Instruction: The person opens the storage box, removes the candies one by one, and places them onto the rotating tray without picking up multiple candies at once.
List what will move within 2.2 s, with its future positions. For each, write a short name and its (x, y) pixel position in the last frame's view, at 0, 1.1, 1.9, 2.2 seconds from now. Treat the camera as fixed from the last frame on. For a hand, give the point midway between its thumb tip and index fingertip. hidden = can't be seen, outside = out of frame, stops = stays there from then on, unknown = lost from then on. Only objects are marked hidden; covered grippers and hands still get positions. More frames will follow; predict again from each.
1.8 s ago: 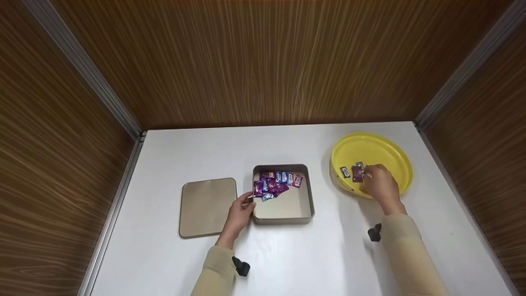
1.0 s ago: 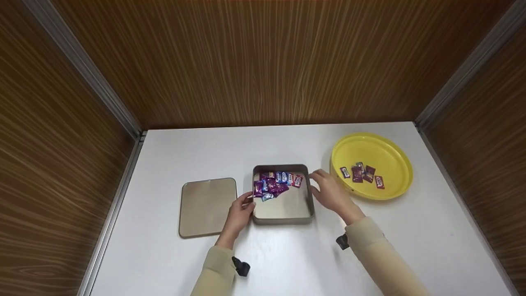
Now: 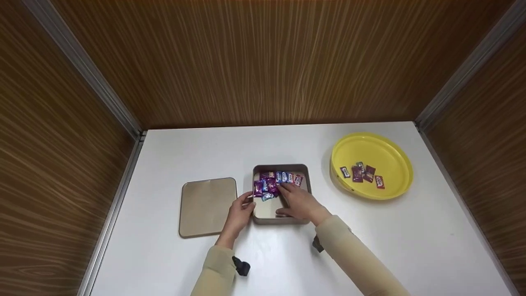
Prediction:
purple candy packet: (279, 190) (282, 200) (287, 197) (294, 196)
right hand: (282, 196) (293, 195) (296, 196) (301, 197)

